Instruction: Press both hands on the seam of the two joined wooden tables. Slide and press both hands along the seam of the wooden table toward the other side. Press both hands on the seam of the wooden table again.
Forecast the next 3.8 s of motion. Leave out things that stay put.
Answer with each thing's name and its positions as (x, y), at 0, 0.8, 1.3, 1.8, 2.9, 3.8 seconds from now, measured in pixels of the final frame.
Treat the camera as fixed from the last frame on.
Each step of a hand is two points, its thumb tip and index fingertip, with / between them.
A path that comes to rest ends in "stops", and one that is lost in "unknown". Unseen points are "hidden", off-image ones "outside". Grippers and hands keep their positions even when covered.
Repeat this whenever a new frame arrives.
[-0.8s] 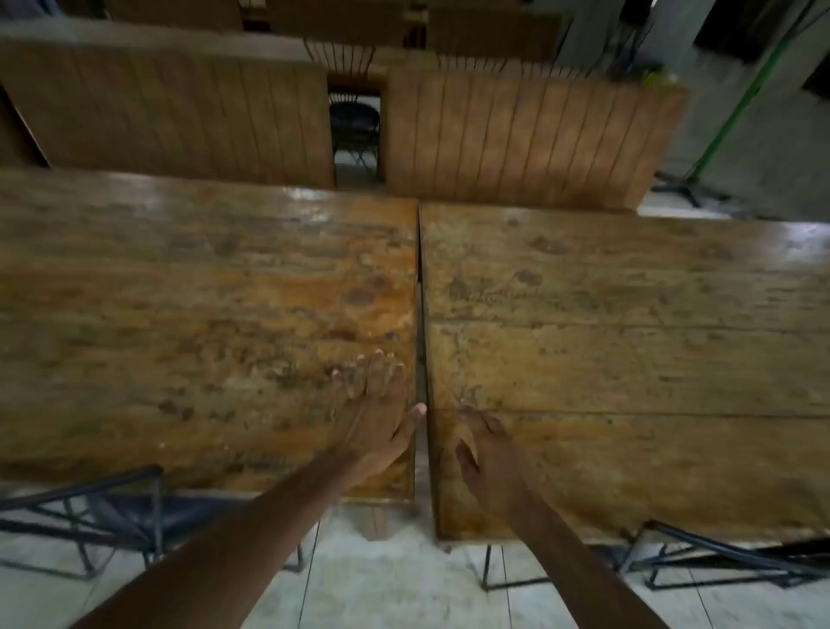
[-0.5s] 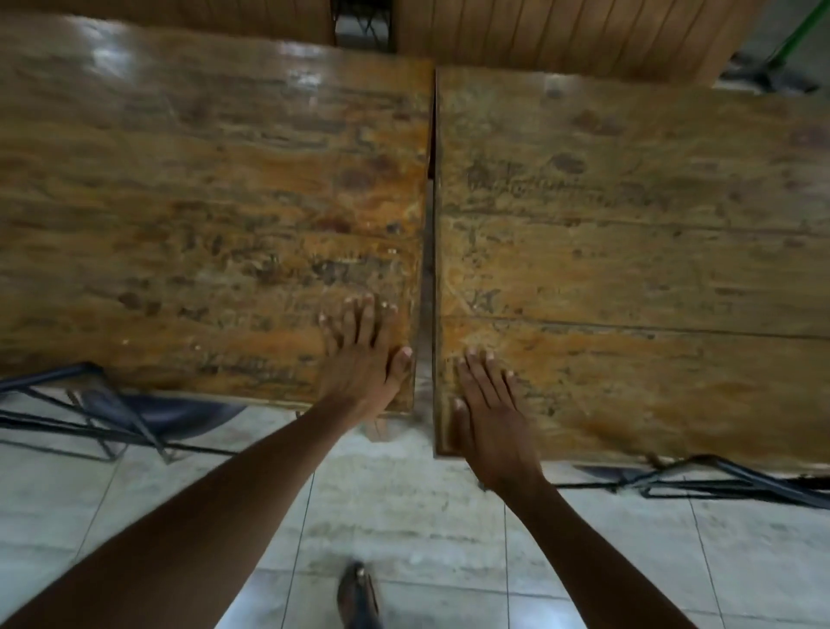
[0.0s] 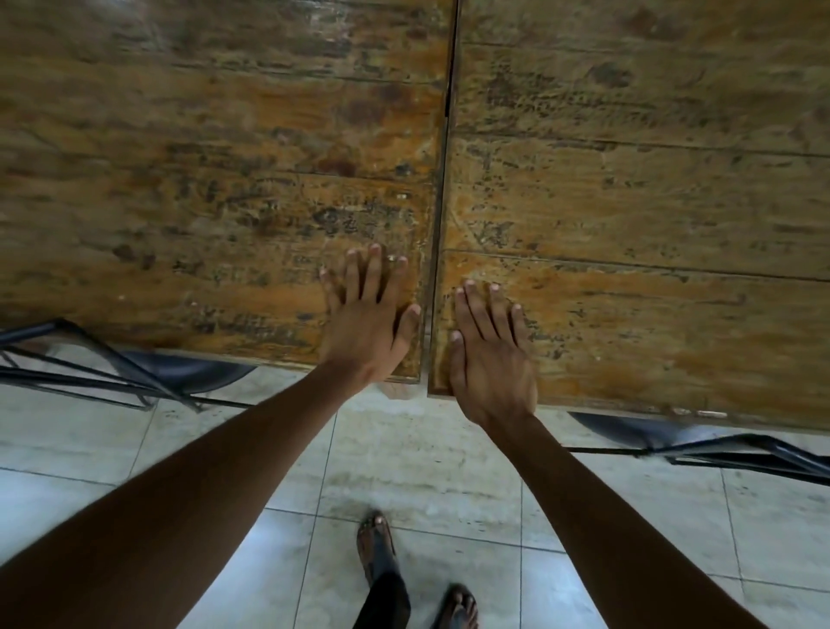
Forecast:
worn wooden plank table: (655, 175) (729, 180) hidden hidden hidden hidden
left hand: (415, 303)/(400, 257) (197, 341)/(180, 263) unknown
right hand: (460, 333)/(466, 290) (301, 347)/(313, 280) outside outside outside outside

